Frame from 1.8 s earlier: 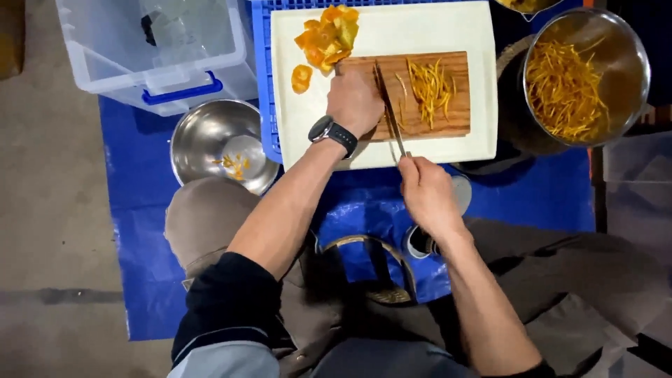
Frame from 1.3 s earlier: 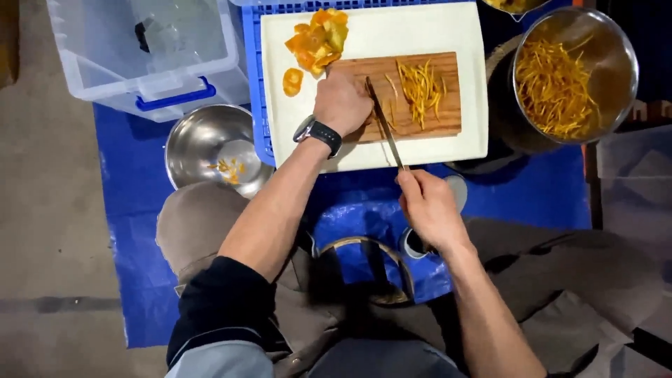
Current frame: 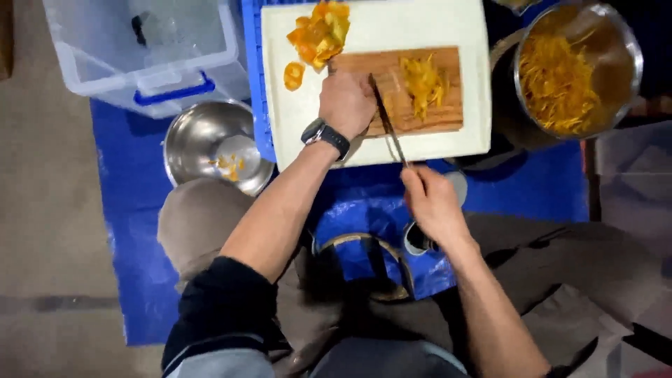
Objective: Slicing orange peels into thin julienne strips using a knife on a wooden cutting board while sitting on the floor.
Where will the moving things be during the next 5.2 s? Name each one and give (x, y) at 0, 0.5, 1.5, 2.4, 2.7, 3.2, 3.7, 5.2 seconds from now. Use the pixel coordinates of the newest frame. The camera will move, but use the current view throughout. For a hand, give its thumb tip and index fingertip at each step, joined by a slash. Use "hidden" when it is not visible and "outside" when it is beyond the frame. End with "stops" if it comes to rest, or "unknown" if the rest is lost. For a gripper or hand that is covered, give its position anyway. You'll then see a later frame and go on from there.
knife with wooden handle: (397, 145) (397, 147) (410, 135) (410, 147) (452, 134) (442, 152) (462, 160) (449, 159)
bunch of thin orange peel strips: (423, 84) (423, 84) (423, 84) (423, 84) (424, 81) (413, 88) (432, 78) (404, 95)
left hand: (362, 93)/(364, 97) (366, 94)/(370, 100) (363, 92)/(369, 93) (300, 45)/(317, 25) (308, 43)/(311, 41) (417, 66)/(398, 74) (438, 68)/(416, 61) (411, 67)/(410, 49)
right hand: (408, 176)/(404, 184) (407, 172)/(395, 191) (418, 159)/(413, 173) (426, 165)/(414, 177) (463, 153)/(443, 160) (450, 159)/(433, 177) (475, 162)/(453, 176) (459, 162)/(449, 189)

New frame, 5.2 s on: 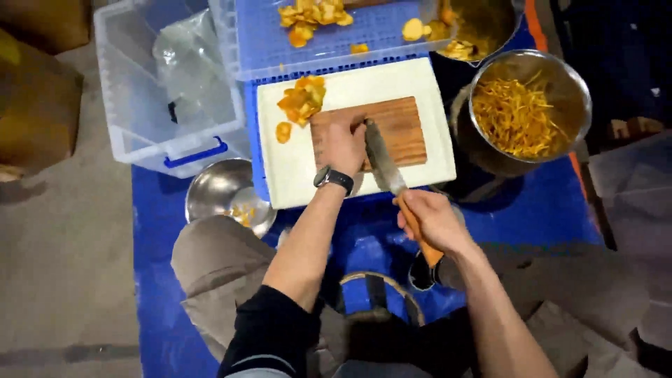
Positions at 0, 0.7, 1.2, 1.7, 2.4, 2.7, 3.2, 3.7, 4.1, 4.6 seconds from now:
knife with wooden handle: (399, 189) (586, 183) (506, 156) (459, 154) (461, 161) (460, 160) (452, 145) (459, 149) stops
bunch of thin orange peel strips: (364, 145) (514, 124) hidden hidden hidden hidden hidden hidden hidden hidden
left hand: (364, 123)/(361, 111) (510, 139)/(521, 121) (302, 140)/(302, 129) (294, 123)/(295, 116) (304, 126)/(306, 117) (302, 125)/(305, 117) (277, 112)/(275, 103) (256, 124)/(255, 111) (271, 105)/(276, 98) (276, 100)/(276, 92)
right hand: (408, 191)/(404, 214) (583, 202)/(573, 204) (504, 187)/(512, 178) (453, 179)/(466, 168) (455, 185)/(466, 176) (454, 186)/(464, 175) (456, 173)/(462, 165) (465, 177)/(473, 167) (461, 184)/(470, 174) (465, 185)/(474, 173)

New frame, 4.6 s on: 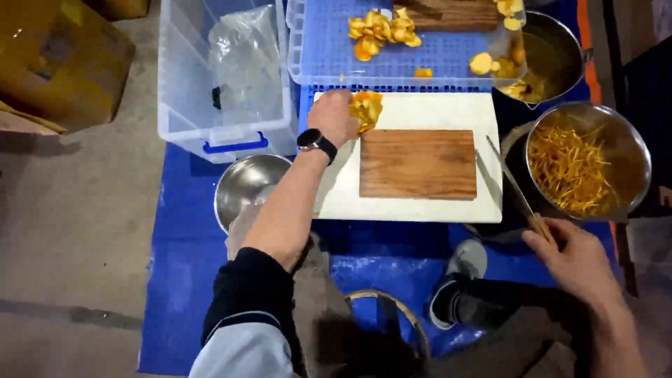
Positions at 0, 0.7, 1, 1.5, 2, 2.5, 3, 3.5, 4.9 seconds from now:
knife with wooden handle: (524, 202) (523, 202) (525, 205) (431, 214) (433, 215) (429, 215) (424, 226) (417, 211) (422, 220)
yellowish piece of orange peel: hidden hidden (368, 106) (402, 171) stops
left hand: (347, 116)/(347, 108) (368, 112)/(367, 111) (362, 110)/(363, 102) (397, 172)/(395, 164) (401, 182)/(408, 178) (404, 185)/(407, 182) (401, 181)/(403, 181) stops
right hand: (530, 239)/(539, 227) (530, 239)/(540, 222) (529, 241)/(536, 226) (429, 237)/(429, 252) (434, 235)/(435, 239) (432, 236)/(434, 235) (428, 244)/(428, 242) (422, 225)/(423, 223) (431, 238)/(426, 239)

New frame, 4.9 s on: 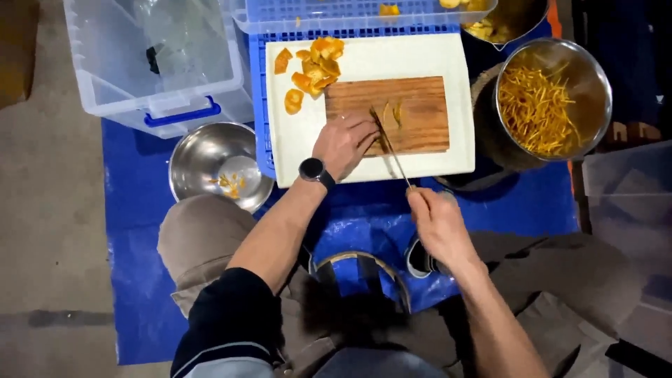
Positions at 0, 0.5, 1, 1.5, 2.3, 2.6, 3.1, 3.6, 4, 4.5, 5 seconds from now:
knife with wooden handle: (403, 174) (406, 177) (391, 160) (399, 173) (399, 174) (392, 167) (398, 165) (395, 172) (396, 174) (398, 182) (421, 154)
left hand: (378, 130)/(377, 130) (377, 131)/(375, 131) (376, 130)/(375, 128) (375, 128)/(372, 128) (371, 128)/(368, 130) (371, 128)/(368, 129) (371, 130)/(367, 133) (369, 128)/(364, 134) (368, 128)/(364, 133) (369, 134)/(363, 133) (388, 137)/(394, 123)
right hand: (413, 193)/(407, 194) (415, 198)/(408, 205) (397, 175)/(398, 181) (408, 193)/(403, 204) (409, 195)/(404, 200) (398, 186)/(397, 197) (408, 190)/(401, 194) (403, 196)/(400, 198) (405, 194)/(402, 205) (406, 199)/(400, 203) (428, 174)/(420, 182)

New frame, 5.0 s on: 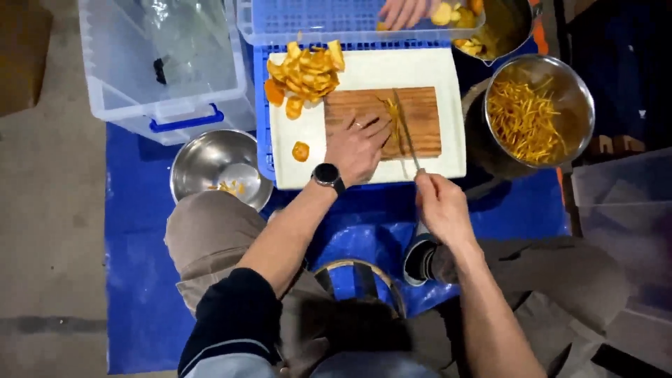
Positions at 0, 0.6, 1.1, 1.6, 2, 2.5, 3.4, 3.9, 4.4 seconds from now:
knife with wooden handle: (415, 160) (416, 167) (414, 161) (418, 166) (414, 171) (414, 171) (411, 169) (399, 179) (402, 175)
small bunch of pale peel strips: (396, 121) (418, 119) stops
piece of orange peel: hidden hidden hidden (313, 56) (378, 128) (380, 130) (383, 132) stops
left hand: (383, 144)/(389, 131) (288, 99)/(296, 83) (318, 67)/(322, 64) (309, 78)/(310, 67) (376, 123)/(377, 120) (377, 133)/(372, 126) (383, 139)/(379, 139) stops
right hand: (421, 179)/(415, 186) (427, 179)/(413, 198) (424, 181)/(411, 189) (428, 185)/(414, 192) (424, 186)/(412, 198) (425, 189)/(413, 195) (422, 182)/(413, 205) (404, 198)/(404, 202) (409, 191)/(406, 194)

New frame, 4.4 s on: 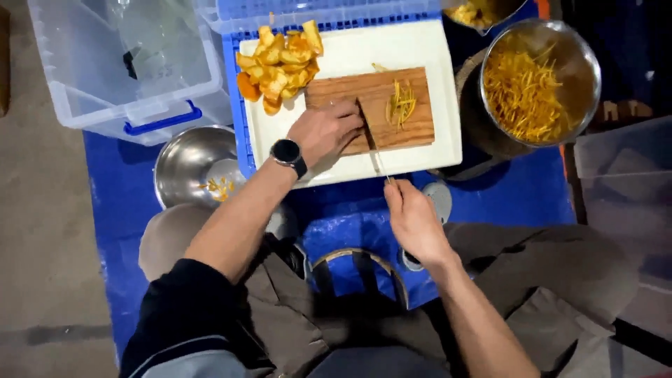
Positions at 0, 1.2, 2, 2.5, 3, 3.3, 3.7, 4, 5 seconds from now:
knife with wooden handle: (381, 167) (376, 156) (375, 152) (384, 170) (384, 171) (377, 158) (373, 152) (380, 162) (389, 168)
right hand: (388, 185)/(387, 186) (386, 177)/(381, 185) (385, 175)/(383, 188) (393, 193)/(391, 221) (392, 197)/(387, 203) (388, 182)/(381, 196) (381, 176)/(381, 192) (390, 185)/(384, 204) (400, 193)/(396, 205)

